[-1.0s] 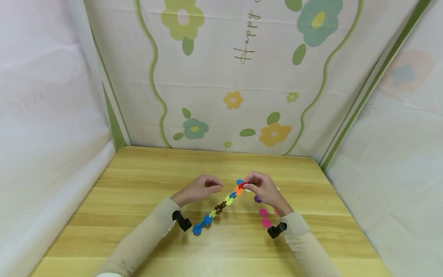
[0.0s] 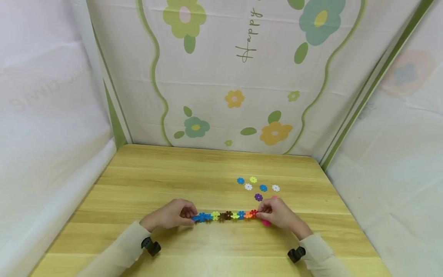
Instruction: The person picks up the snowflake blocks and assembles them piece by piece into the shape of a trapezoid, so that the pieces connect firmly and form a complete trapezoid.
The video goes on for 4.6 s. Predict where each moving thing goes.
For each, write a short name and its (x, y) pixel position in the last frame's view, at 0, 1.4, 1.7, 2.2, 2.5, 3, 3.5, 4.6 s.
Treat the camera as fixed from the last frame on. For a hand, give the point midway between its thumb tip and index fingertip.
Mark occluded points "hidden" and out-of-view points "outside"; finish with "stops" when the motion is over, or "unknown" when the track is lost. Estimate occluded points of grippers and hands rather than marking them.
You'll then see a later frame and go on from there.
left hand: (195, 222) (193, 221) (193, 220) (195, 217) (195, 216) (193, 214) (190, 213) (185, 213)
right hand: (257, 218) (268, 224) stops

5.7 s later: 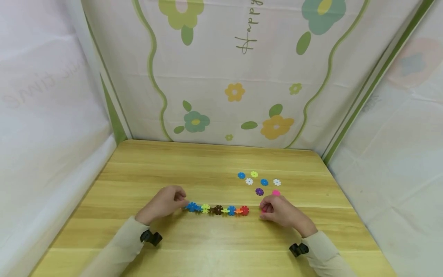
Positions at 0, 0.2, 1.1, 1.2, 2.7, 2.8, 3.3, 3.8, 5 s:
multicolored snowflake block chain: (217, 210) (217, 210) (218, 205) (218, 204) (213, 205) (213, 205) (212, 205) (212, 205) (222, 197)
red snowflake block: (244, 210) (244, 210) (246, 203) (246, 203) (257, 196) (255, 196) (248, 189) (215, 185) (209, 177)
left hand: (188, 203) (209, 207) (245, 210) (246, 210) (241, 208) (241, 207) (184, 191) (184, 207) (202, 185)
right hand: (261, 215) (253, 212) (245, 208) (245, 206) (256, 199) (254, 198) (247, 193) (214, 190) (207, 181)

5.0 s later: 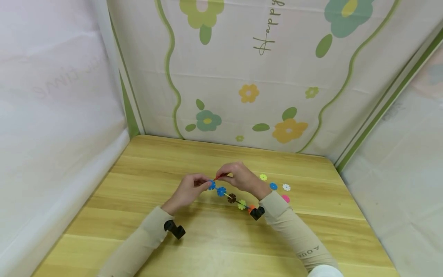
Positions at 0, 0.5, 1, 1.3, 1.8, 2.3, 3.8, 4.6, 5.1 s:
multicolored snowflake block chain: (232, 199) (234, 200) (230, 206) (232, 205) (234, 209) (233, 210) (227, 214) (229, 211) (230, 211)
red snowflake block: (219, 177) (218, 180) (215, 183) (217, 184) (219, 187) (224, 184) (215, 188) stops
right hand: (217, 181) (216, 183) (213, 186) (215, 186) (219, 189) (223, 187) (215, 190) stops

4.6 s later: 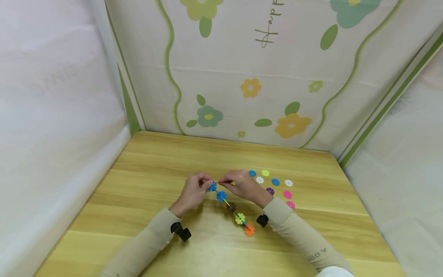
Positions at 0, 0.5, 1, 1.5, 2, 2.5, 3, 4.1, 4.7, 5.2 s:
red snowflake block: (221, 182) (219, 184) (218, 183) (213, 182) (206, 189) (206, 193) (211, 193) (212, 193) (213, 194) hidden
blue snowflake block: (252, 173) (252, 173) (252, 173) (252, 173) (253, 173) (250, 178) (236, 182) (219, 192) stops
left hand: (213, 184) (214, 184) (213, 184) (208, 184) (200, 193) (203, 198) (212, 196) (214, 196) (216, 198) (218, 193)
right hand: (219, 186) (217, 187) (215, 187) (229, 179) (252, 176) (250, 177) (236, 183) (218, 193) (248, 183) (262, 183)

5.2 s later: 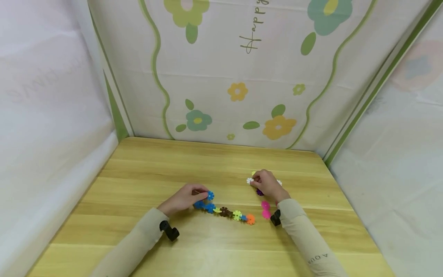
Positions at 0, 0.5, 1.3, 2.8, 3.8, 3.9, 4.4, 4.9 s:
white snowflake block: (250, 181) (243, 183) (215, 190) (211, 191) (211, 189) (209, 189) stops
yellow snowflake block: (254, 173) (254, 173) (254, 173) (255, 174) (231, 181) (227, 182) (215, 186) (212, 187)
right hand: (251, 183) (244, 184) (215, 192) (257, 175) (233, 182) (229, 183) (216, 188) (213, 189)

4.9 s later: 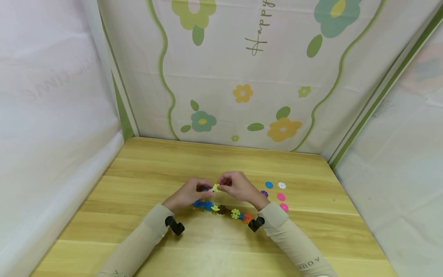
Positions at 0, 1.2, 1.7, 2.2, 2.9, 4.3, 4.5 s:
purple snowflake block: (264, 194) (264, 194) (264, 194) (254, 192) (230, 186) (224, 189) (226, 189)
right hand: (217, 189) (252, 185) (264, 197) (256, 194) (231, 190) (221, 193) (223, 193)

